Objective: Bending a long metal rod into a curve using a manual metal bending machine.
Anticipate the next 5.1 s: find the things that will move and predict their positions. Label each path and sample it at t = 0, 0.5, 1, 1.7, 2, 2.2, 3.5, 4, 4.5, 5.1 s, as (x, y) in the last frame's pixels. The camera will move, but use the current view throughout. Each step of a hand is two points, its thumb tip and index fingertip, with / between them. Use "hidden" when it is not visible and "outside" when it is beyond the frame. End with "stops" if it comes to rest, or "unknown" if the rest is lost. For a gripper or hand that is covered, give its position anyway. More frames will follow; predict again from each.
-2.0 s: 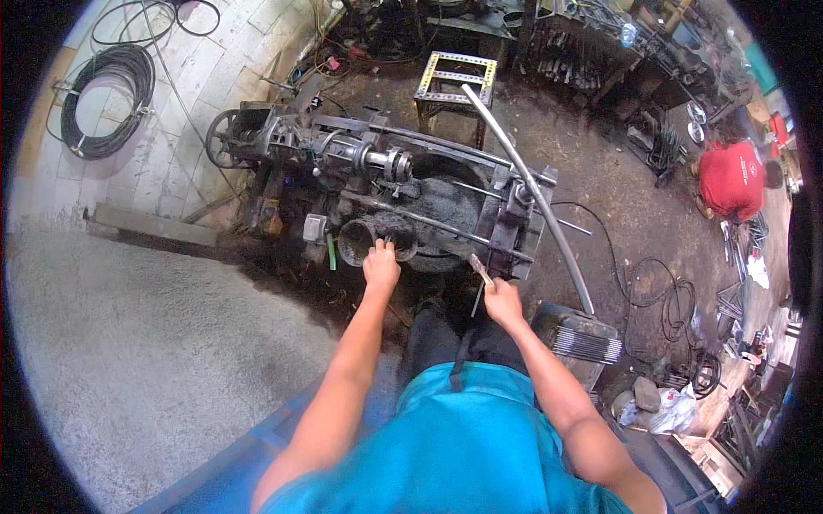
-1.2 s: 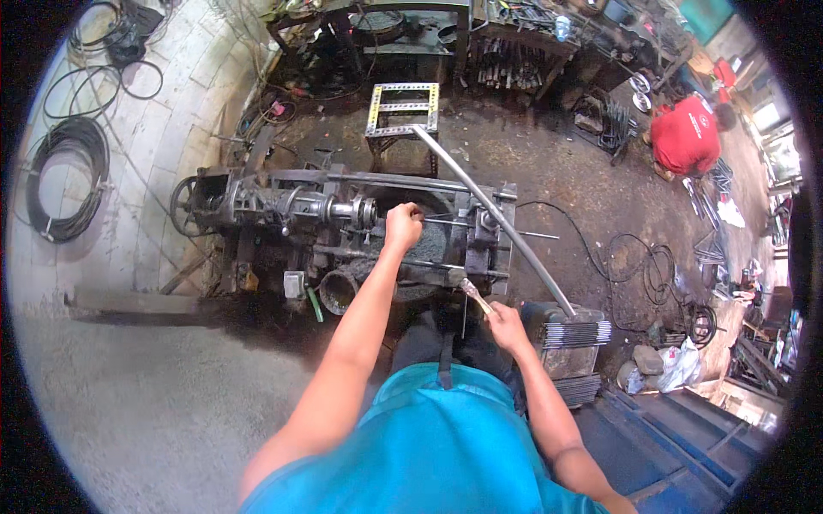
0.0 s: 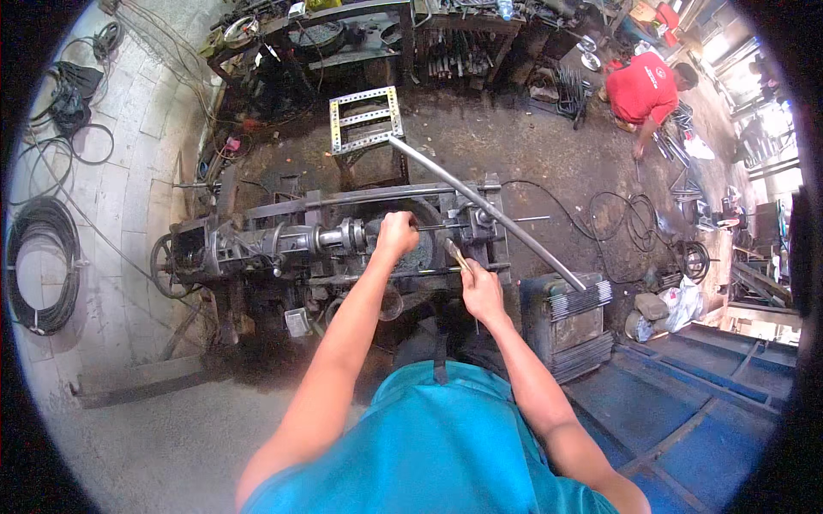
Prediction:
small paintbrush with red-tipped handle: (458, 257) (447, 239) (408, 249) (437, 276) (441, 275) (455, 262) (424, 267) (441, 271) (447, 260) (458, 241)
left hand: (410, 229)/(413, 223) (409, 228)/(412, 223) (386, 217)/(383, 215) (409, 225)/(414, 221) (411, 225)/(414, 221) (410, 226)/(413, 221) (411, 222)/(410, 217) (412, 223)/(416, 218) stops
right hand: (465, 271)/(468, 259) (456, 256)/(458, 254) (415, 259)/(419, 259) (451, 288)/(450, 282) (454, 288)/(454, 280) (463, 276)/(463, 265) (433, 276)/(434, 276) (452, 283)/(453, 277) (458, 276)/(459, 268) (466, 256)/(469, 249)

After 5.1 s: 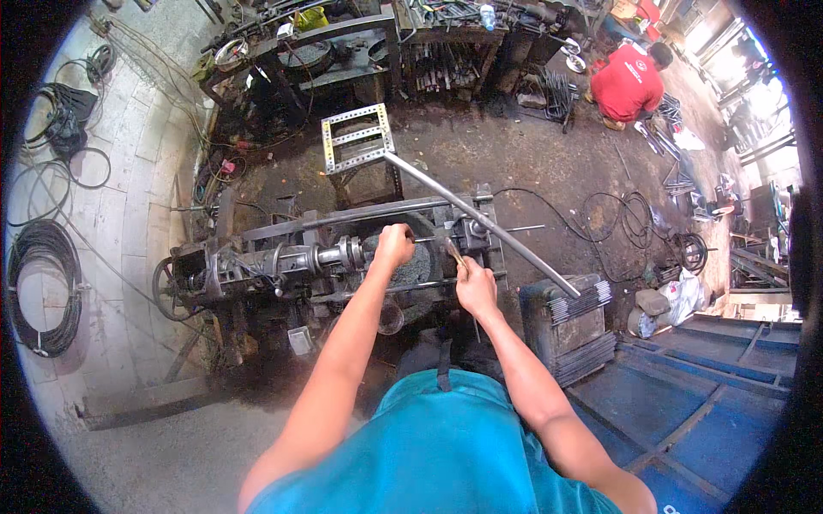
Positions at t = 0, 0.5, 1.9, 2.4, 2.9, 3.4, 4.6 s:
small paintbrush with red-tipped handle: (453, 252) (409, 271) (476, 292) (480, 300) stops
short thin metal rod: hidden hidden hidden (468, 317) (476, 307) (381, 340) (186, 297)
left hand: (406, 239)/(411, 236) (381, 225)/(378, 224) (389, 341)/(371, 338) (397, 347)/(385, 337) (346, 311)/(341, 298) (247, 308)/(244, 297) (169, 290)/(165, 287)
right hand: (462, 266)/(464, 259) (416, 279)/(417, 280) (469, 294)/(472, 293) (472, 303)/(481, 303) (489, 344)/(491, 348) (399, 382)/(403, 368) (206, 320)/(215, 300)

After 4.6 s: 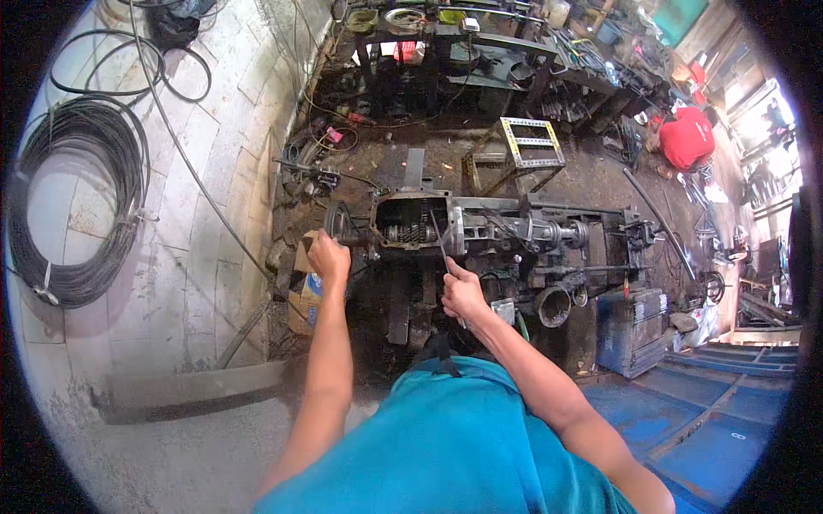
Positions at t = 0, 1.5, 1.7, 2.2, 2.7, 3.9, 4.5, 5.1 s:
short thin metal rod: (441, 244) (493, 261) (573, 268) (626, 304) (617, 282) (622, 294) stops
long silver metal bar: (661, 221) (661, 221) (661, 221) (661, 221) (661, 221) (656, 220) (646, 224) (640, 223)
dark spoked pulley wheel: (337, 231) (339, 245) (354, 242) stops
green lever handle: (522, 325) (522, 325) (522, 325) (518, 321) (529, 312) stops
left hand: (335, 241)/(325, 237) (354, 278)/(329, 274) (400, 299)/(380, 295) (504, 324)/(502, 327) (509, 314)/(498, 313) stops
right hand: (444, 277)/(447, 257) (510, 293)/(506, 274) (582, 293)/(583, 291) (627, 329)/(628, 337) (607, 287)/(607, 294) (676, 263)/(672, 256) (664, 264)/(660, 254) (658, 265)/(654, 255)

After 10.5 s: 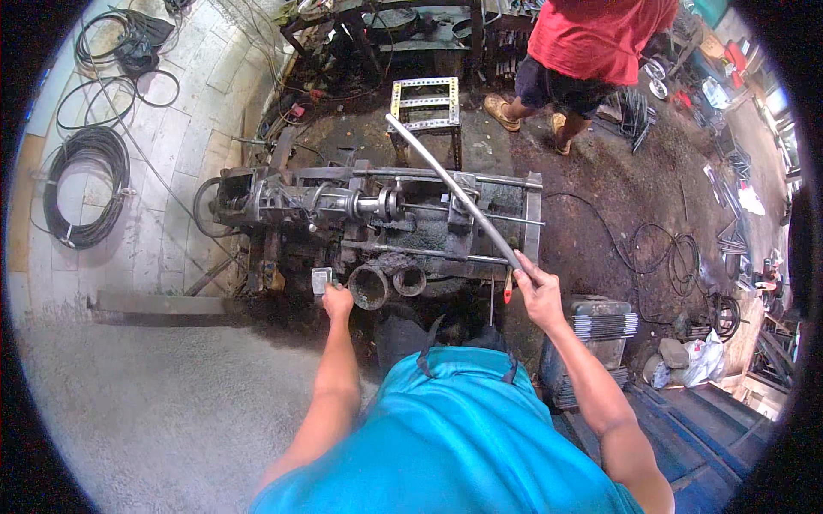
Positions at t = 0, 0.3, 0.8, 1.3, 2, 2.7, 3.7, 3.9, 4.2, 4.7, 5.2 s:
right hand: (518, 273)/(517, 253) (517, 271)/(516, 252) (517, 270)/(517, 250) (518, 271)/(518, 252) (521, 269)/(521, 252) (519, 266)/(530, 264) stops

